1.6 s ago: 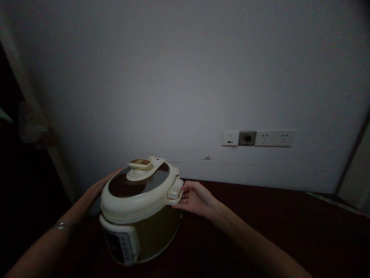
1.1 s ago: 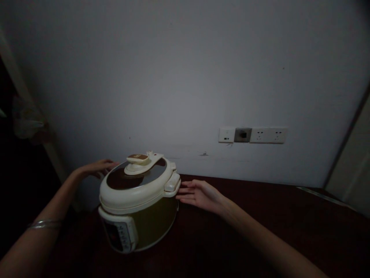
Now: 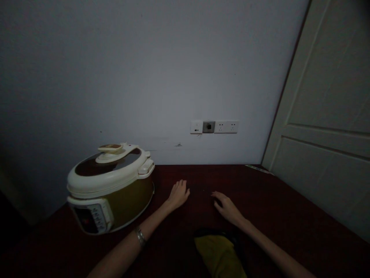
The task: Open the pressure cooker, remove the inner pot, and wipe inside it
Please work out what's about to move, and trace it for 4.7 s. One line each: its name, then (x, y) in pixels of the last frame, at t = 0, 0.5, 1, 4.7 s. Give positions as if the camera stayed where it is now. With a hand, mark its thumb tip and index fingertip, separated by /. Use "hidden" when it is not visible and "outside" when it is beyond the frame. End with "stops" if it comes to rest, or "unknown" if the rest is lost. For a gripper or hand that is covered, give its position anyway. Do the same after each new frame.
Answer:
cream and gold pressure cooker: (113, 196) (113, 196) (113, 196) (155, 192)
hinged pressure cooker lid: (109, 165) (109, 165) (109, 165) (153, 160)
left hand: (189, 189)/(186, 183) (185, 193)/(183, 187) (185, 193)/(183, 187) (137, 156)/(135, 160)
right hand: (216, 202)/(210, 196) (216, 204)/(211, 198) (216, 204)/(211, 198) (187, 155)/(186, 156)

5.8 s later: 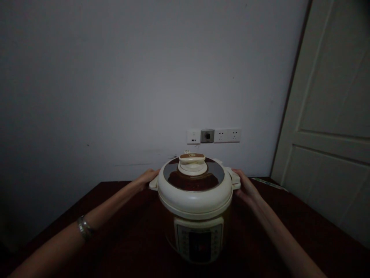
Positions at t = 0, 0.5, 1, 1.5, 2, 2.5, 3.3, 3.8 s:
left hand: (166, 171)/(161, 180) (164, 170)/(162, 179) (163, 171)/(166, 177) (154, 167)/(155, 172) (199, 150)/(195, 148) (209, 156)/(199, 157) (206, 158)/(201, 159) (205, 161)/(203, 160)

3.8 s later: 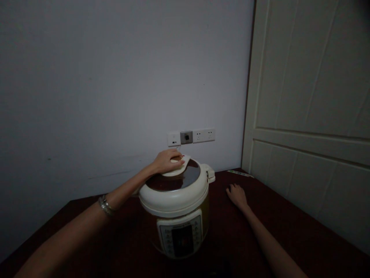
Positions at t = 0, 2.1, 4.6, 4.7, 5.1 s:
hinged pressure cooker lid: (173, 179) (174, 170) (235, 139) stops
left hand: (184, 161)/(183, 161) (141, 180)/(143, 183) (142, 179)/(144, 182) unknown
right hand: (229, 189)/(230, 188) (165, 157)/(162, 157) (267, 137)/(263, 136) (283, 133)/(280, 129) (305, 93)/(297, 81)

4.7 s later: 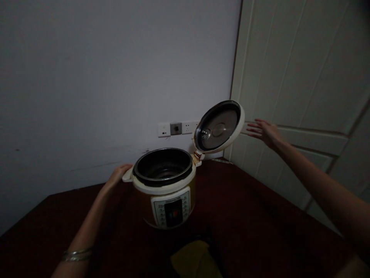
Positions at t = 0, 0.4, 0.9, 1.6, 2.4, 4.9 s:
gold inner pot with dark lining: (163, 166) (163, 166) (163, 166) (164, 166) (164, 166) (8, 265)
right hand: (255, 124)/(254, 121) (271, 90)/(266, 80) (184, 139)/(180, 135) (188, 159)/(190, 157) (188, 155)/(190, 156) (68, 216)/(70, 211)

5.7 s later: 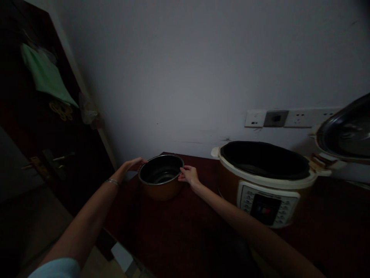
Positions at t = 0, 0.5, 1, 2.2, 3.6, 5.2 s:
yellow cloth: outside outside outside outside hidden (233, 167)
right hand: (181, 167)/(182, 166) (198, 197)/(195, 199) outside/(257, 257) outside/(368, 209) unknown

